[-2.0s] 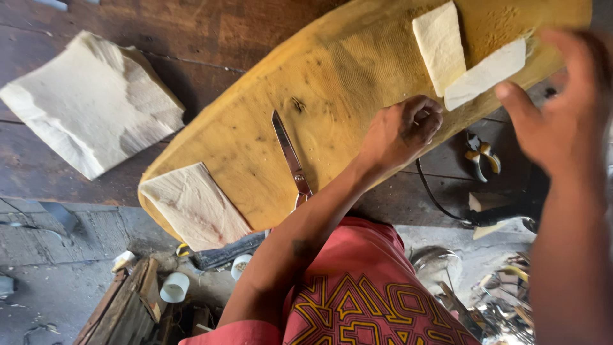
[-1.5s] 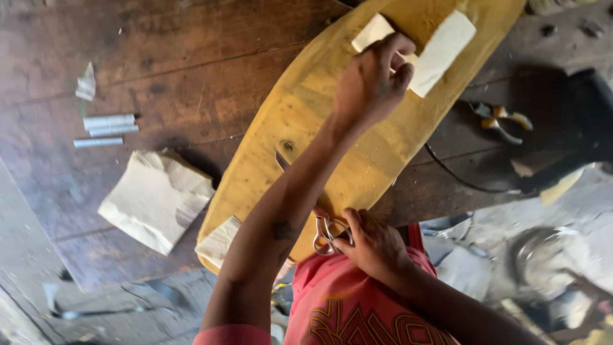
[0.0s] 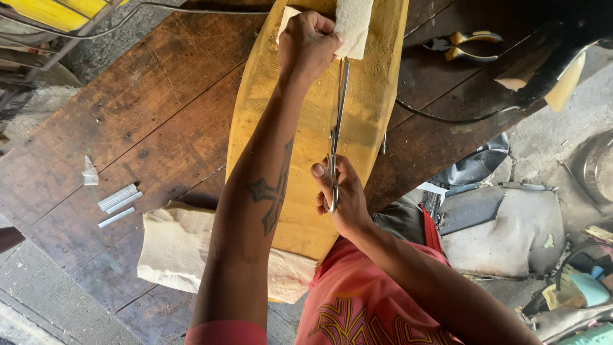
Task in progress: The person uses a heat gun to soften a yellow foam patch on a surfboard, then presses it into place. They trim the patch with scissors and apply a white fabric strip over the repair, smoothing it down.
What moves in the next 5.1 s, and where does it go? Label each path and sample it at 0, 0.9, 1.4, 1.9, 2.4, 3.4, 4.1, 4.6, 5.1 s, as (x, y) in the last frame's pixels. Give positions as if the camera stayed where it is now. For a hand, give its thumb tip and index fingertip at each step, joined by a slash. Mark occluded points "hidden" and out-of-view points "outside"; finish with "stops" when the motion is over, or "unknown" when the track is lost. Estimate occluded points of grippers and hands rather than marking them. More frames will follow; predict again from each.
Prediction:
large metal scissors: (335, 139) (338, 133) (337, 129) (339, 125) (343, 125) (348, 129) (354, 131) (355, 135) (381, 157)
long white foam strip: (353, 24) (354, 32) (354, 35) (355, 37) (357, 38) (353, 43) (356, 46) (356, 50) (347, 41)
left hand: (338, 33)/(331, 31) (339, 33)/(335, 33) (340, 32)/(336, 35) (340, 35)/(335, 40) (344, 35)/(339, 39) (340, 46)/(337, 47) (340, 57)/(322, 25) (340, 56)/(343, 25) (325, 37)/(325, 10)
right hand: (318, 168)/(321, 168) (316, 161)/(324, 162) (314, 158)/(324, 159) (317, 154)/(325, 155) (317, 158)/(333, 155) (330, 165)/(340, 157) (339, 172)/(346, 160) (334, 176)/(350, 164) (369, 201)/(375, 178)

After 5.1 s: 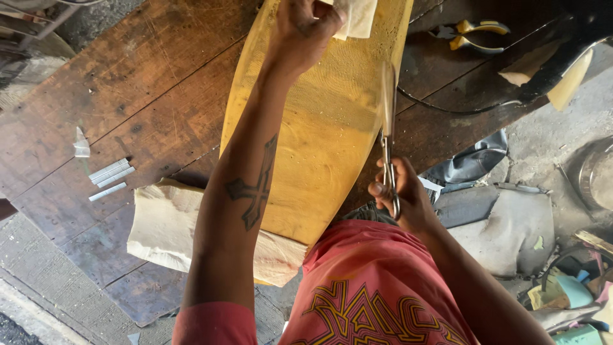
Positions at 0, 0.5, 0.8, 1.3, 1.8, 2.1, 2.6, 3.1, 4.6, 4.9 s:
large metal scissors: (388, 142) (423, 143) (448, 69) (405, 5) (398, 4) (392, 6) (388, 13) (392, 8) (416, 152) (416, 153)
long white foam strip: (360, 15) (365, 9) (375, 10) (365, 6) (368, 12) (367, 13) (364, 15) (367, 8) (359, 78) (362, 79)
left hand: (337, 10)/outside outside/(336, 12) (356, 0)/(345, 13) (362, 14)/(357, 8) outside/(355, 3) (361, 6)/(354, 6) unknown
right hand: (373, 185)/(380, 164) (402, 184)/(413, 166) (399, 110)/(427, 89) outside outside (368, 3)/outside (370, 10)/(384, 3) outside (408, 210)/(416, 171) (410, 210)/(418, 173)

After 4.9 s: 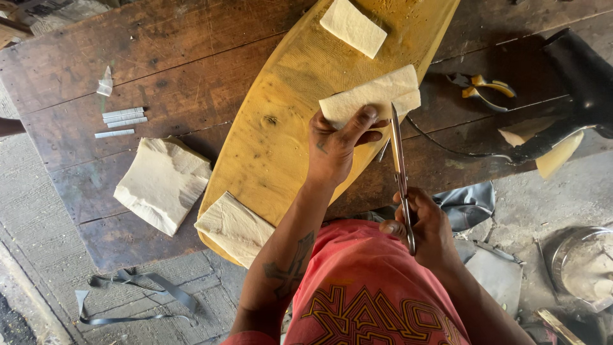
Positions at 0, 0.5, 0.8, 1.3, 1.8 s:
large metal scissors: (401, 178) (402, 177) (398, 177) (400, 189) (340, 147)
long white foam strip: (371, 98) (369, 98) (366, 98) (334, 103) (331, 89)
left hand: (368, 111)/(370, 104) (367, 109)/(369, 101) (363, 111)/(367, 104) (330, 114)/(329, 102) (328, 107)/(317, 78)
right hand: (384, 227)/(398, 197) (382, 225)/(399, 198) (380, 223)/(395, 202) (378, 229)/(401, 206) (339, 191)/(350, 146)

